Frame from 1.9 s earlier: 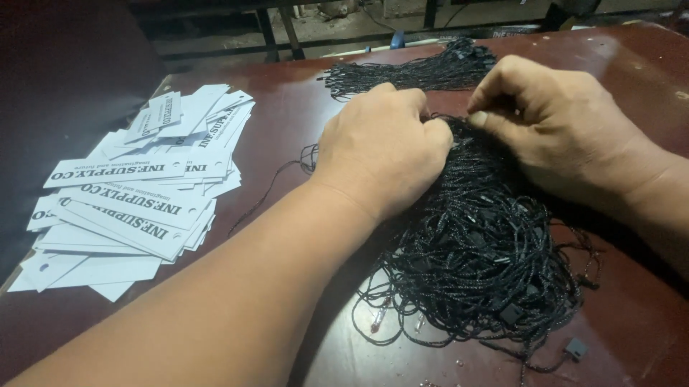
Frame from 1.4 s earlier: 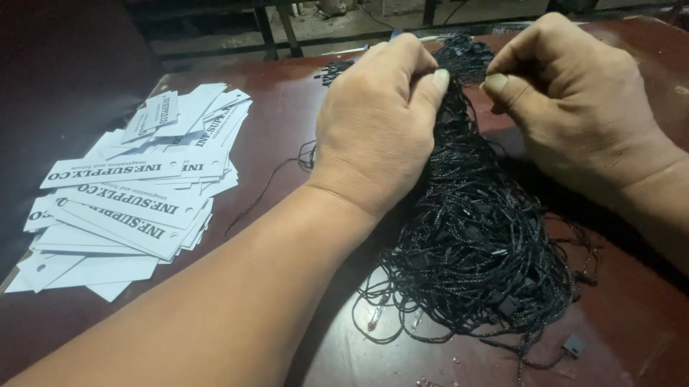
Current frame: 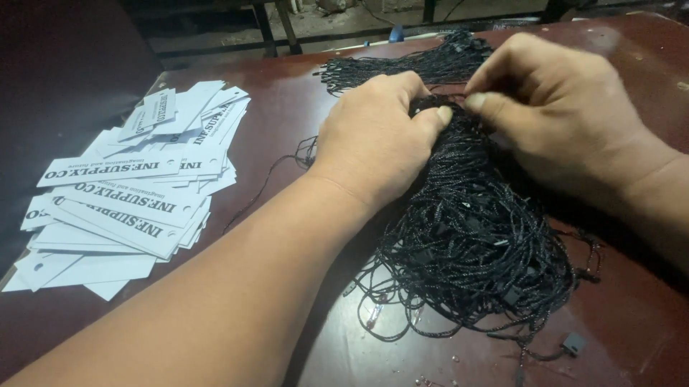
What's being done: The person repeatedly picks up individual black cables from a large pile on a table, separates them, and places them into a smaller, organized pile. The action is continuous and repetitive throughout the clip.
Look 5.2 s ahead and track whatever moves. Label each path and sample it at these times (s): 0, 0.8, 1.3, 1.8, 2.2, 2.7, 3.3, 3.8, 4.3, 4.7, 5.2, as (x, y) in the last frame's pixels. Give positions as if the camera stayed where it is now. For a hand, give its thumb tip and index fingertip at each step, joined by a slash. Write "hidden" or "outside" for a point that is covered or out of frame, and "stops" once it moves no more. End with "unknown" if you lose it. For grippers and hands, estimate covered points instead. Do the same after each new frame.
black cord with plastic tag fastener: (452, 96) (461, 82) (463, 85) (461, 83) (476, 83) (459, 82) (456, 84) (455, 77) (459, 82) (458, 80) (459, 66)
left hand: (444, 110)/(427, 115) (448, 96)/(434, 74) (431, 71)/(414, 104) (444, 88)/(425, 70) (452, 95)/(445, 116) (426, 71)/(420, 87) (409, 97)/(411, 109) (401, 79)/(394, 101) (405, 105)/(412, 115) (402, 91)/(407, 100) (402, 67)/(381, 96)
right hand: (471, 98)/(475, 95) (489, 81)/(492, 81) (488, 84)/(491, 83) (479, 81)/(487, 78) (503, 63)/(507, 64) (499, 71)/(504, 81) (501, 69)/(508, 77) (510, 66)/(516, 71) (517, 57)/(520, 68) (519, 54)/(527, 64) (523, 51)/(529, 62)

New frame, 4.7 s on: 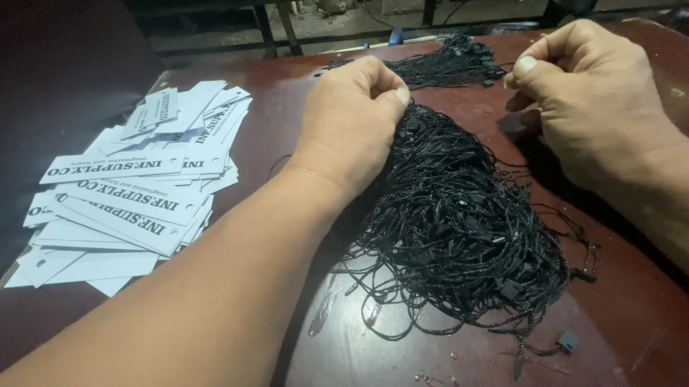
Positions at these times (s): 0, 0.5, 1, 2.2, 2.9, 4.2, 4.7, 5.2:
black cord with plastic tag fastener: (458, 84) (458, 70) (452, 64) (426, 74) (460, 101) (420, 90) (424, 101) (424, 98)
left hand: (402, 94)/(407, 104) (402, 71)/(382, 99) (382, 81)/(371, 84) (327, 90)/(318, 89) (451, 122)/(448, 119) (332, 76)/(323, 104) (285, 109)/(312, 91) (340, 116)/(346, 112)
right hand: (518, 59)/(525, 69) (521, 56)/(527, 67) (527, 60)/(537, 62) (541, 49)/(540, 63) (484, 71)/(491, 73) (514, 77)/(514, 96) (520, 85)/(520, 84) (506, 93)/(495, 91)

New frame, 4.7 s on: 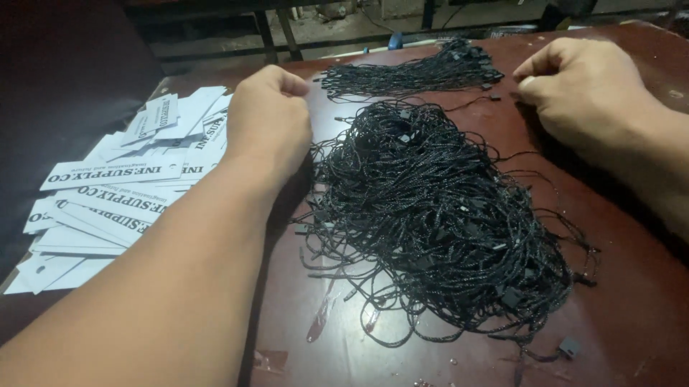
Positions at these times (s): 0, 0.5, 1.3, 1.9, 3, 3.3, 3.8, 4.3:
black cord with plastic tag fastener: (422, 104) (422, 101) (417, 95) (415, 93) (425, 94) (425, 93) (415, 91) (416, 91)
left hand: (283, 113)/(310, 95) (338, 120)/(344, 116) (350, 101)/(326, 91) (308, 92)/(301, 75) (380, 101)/(366, 76) (375, 102)/(357, 108) (367, 96)/(338, 96) (329, 60)/(322, 45)
right hand: (518, 88)/(518, 87) (503, 96)/(493, 94) (479, 103)/(478, 91) (516, 92)/(512, 89) (482, 100)/(493, 78) (485, 102)/(497, 85) (475, 104)/(483, 82) (509, 84)/(497, 69)

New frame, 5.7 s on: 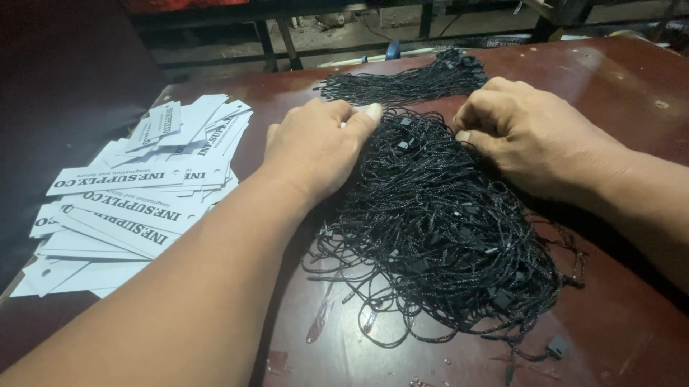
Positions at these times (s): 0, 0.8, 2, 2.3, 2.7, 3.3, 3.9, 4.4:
black cord with plastic tag fastener: (450, 128) (451, 125) (464, 114) (469, 112) (465, 102) (447, 100) (446, 116) (460, 109)
large tangled pile of black cords: (431, 224) (431, 224) (448, 231) (453, 230) (453, 236) stops
left hand: (376, 102)/(363, 126) (377, 103)/(362, 129) (419, 123)/(405, 130) (456, 88)/(426, 44) (454, 115)/(444, 132) (430, 101)/(420, 127) (395, 89)/(410, 86) (415, 100)/(404, 125)
right hand: (459, 136)/(459, 138) (459, 133)/(468, 131) (487, 99)/(487, 98) (491, 82)/(493, 78) (485, 82)/(489, 88) (485, 106)/(472, 99) (467, 112)/(460, 102) (486, 82)/(502, 82)

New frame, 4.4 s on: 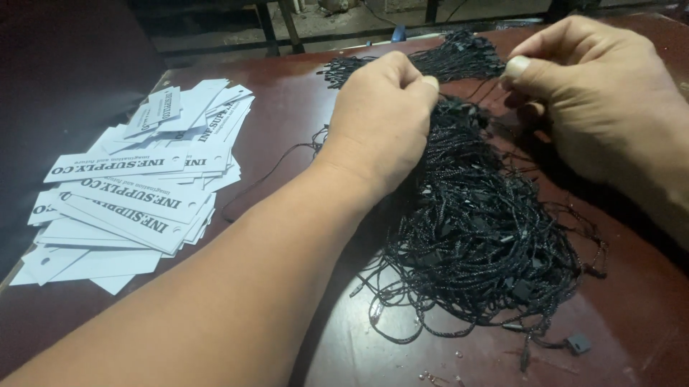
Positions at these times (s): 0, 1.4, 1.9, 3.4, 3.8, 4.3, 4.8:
black cord with plastic tag fastener: (474, 91) (467, 82) (457, 99) (442, 99) (445, 95) (454, 71) (477, 94)
large tangled pile of black cords: (465, 224) (465, 224) (465, 224) (465, 224) (465, 224) (449, 208) (444, 212)
left hand: (427, 81)/(415, 108) (425, 93)/(420, 107) (426, 91)/(420, 103) (413, 92)/(411, 111) (408, 96)/(405, 115) (404, 41)/(401, 31) (482, 102)/(466, 110)
right hand: (502, 62)/(519, 62) (517, 51)/(531, 63) (491, 77)/(496, 65) (468, 126)/(455, 112) (482, 97)/(486, 112) (487, 80)/(475, 69) (477, 79)/(503, 68)

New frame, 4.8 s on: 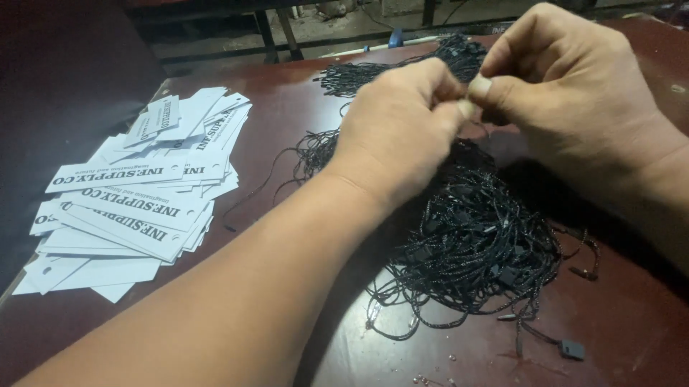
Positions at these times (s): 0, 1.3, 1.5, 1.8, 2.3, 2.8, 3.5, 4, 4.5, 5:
black cord with plastic tag fastener: (467, 99) (452, 83) (451, 81) (449, 86) (437, 76) (455, 91) (449, 78) (417, 99) stops
left hand: (472, 107)/(457, 115) (405, 91)/(366, 97) (386, 70)/(377, 83) (380, 88)/(368, 103) (352, 77)/(347, 80) (400, 98)/(386, 117) (366, 57)/(374, 77) (338, 96)/(331, 102) (313, 112)/(324, 103) (319, 116)/(339, 110)
right hand: (467, 84)/(492, 73) (513, 77)/(502, 88) (521, 76)/(509, 84) (533, 72)/(518, 76) (538, 69)/(526, 67) (531, 61)/(526, 73) (530, 61)/(529, 69) (500, 76)/(503, 93) (518, 88)/(514, 82) (509, 89)/(503, 92)

